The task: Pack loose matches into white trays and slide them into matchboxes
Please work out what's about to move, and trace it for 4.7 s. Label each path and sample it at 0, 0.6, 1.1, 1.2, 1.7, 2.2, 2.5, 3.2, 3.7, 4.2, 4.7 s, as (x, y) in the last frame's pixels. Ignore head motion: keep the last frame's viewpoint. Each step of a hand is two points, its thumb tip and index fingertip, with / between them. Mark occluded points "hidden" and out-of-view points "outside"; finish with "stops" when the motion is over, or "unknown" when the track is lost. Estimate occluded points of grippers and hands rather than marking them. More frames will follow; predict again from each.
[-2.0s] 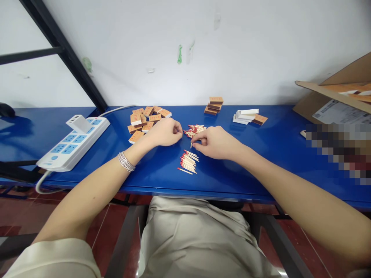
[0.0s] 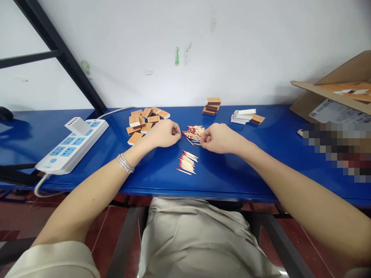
single red-tipped match: (190, 141) (190, 141) (189, 146) (191, 146) (189, 151) (189, 152) (189, 152) hidden hidden hidden hidden
single red-tipped match: hidden hidden hidden hidden hidden hidden hidden (196, 144) (189, 151) stops
right hand: (207, 146)/(204, 149) (199, 153)/(195, 157) (197, 149)/(187, 147) (197, 147)/(189, 147) (196, 152)/(192, 156) (201, 141)/(194, 141) (203, 141)/(196, 140) (205, 147)/(196, 143) (198, 149)/(190, 147) (204, 141)/(194, 138) (202, 144)/(192, 142)

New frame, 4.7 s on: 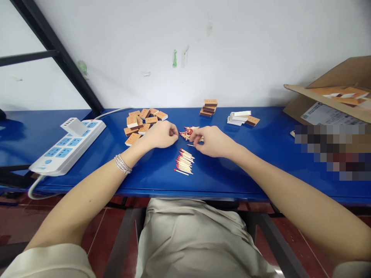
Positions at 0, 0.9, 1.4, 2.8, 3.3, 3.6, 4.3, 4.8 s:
right hand: (199, 145)/(190, 143) (198, 141)/(192, 140) (200, 146)/(194, 146) (197, 139)/(192, 140) (191, 139)/(191, 138) (193, 149)/(189, 148) (193, 147)/(188, 146) (206, 150)/(206, 152)

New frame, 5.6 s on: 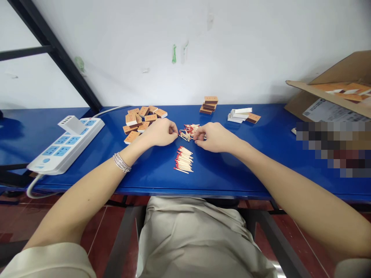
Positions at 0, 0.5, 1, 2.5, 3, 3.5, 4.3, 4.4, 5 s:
white matchbox tray: (243, 110) (243, 110) (243, 110) (243, 110) (243, 110) (243, 110) (243, 110) (243, 110) (216, 133)
left hand: (173, 135)/(176, 136) (174, 135)/(176, 136) (173, 135)/(176, 136) (173, 135)/(176, 136) (177, 157)/(185, 140) (180, 174)/(187, 149) (180, 171)/(182, 149) (180, 171)/(182, 149) (181, 168)/(183, 149)
right hand: (200, 143)/(195, 143) (199, 139)/(197, 141) (192, 148)/(190, 151) (205, 143)/(204, 145) (194, 152)/(195, 150) (185, 176)/(184, 153) (238, 113)/(239, 110) (239, 112)/(239, 112) (219, 134)/(211, 122)

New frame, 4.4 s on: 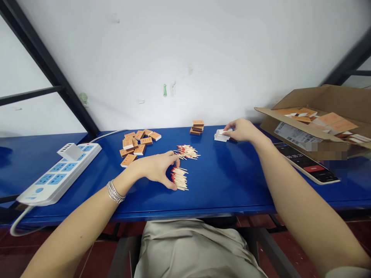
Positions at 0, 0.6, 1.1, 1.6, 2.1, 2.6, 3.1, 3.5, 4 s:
bunch of red-tipped matches: (179, 178) (180, 177) (181, 179) (179, 178) (181, 173) (180, 173) stops
white matchbox tray: (227, 132) (205, 154) (198, 171) (203, 178) stops
left hand: (176, 191)/(177, 169) (177, 188)/(178, 170) (177, 188)/(178, 173) (176, 185)/(176, 173) (177, 179)/(175, 174) (179, 176)/(178, 177) (176, 176)/(174, 174) stops
right hand: (224, 134)/(224, 133) (208, 155)/(201, 144) (200, 183)/(189, 169) (182, 192)/(180, 173) (183, 178)/(184, 177) (182, 177)/(181, 177) (184, 175)/(186, 176) stops

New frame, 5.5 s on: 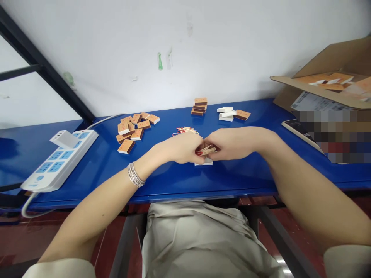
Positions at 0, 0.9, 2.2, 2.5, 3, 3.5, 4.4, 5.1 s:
bunch of red-tipped matches: (206, 150) (202, 155) (189, 155) (189, 155) (187, 155) (189, 152) stops
white matchbox tray: (204, 161) (204, 161) (204, 161) (189, 158) (187, 157) (188, 154) stops
left hand: (203, 161)/(196, 156) (201, 162)/(194, 158) (180, 160)/(183, 151) (187, 161)/(184, 158) (188, 164)/(178, 157) (191, 161)/(179, 152) (190, 159)/(181, 156) (187, 156)/(178, 152)

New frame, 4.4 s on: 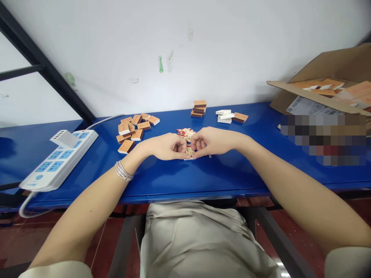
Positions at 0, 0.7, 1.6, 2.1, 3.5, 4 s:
left hand: (190, 160)/(180, 156) (187, 156)/(177, 153) (185, 155)/(180, 151) (190, 153)/(186, 147) (188, 156)/(180, 153) (188, 164)/(186, 150)
right hand: (194, 160)/(196, 154) (196, 157)/(197, 155) (198, 152)/(199, 145) (194, 152)/(198, 149) (194, 162)/(195, 155) (197, 153)/(195, 153)

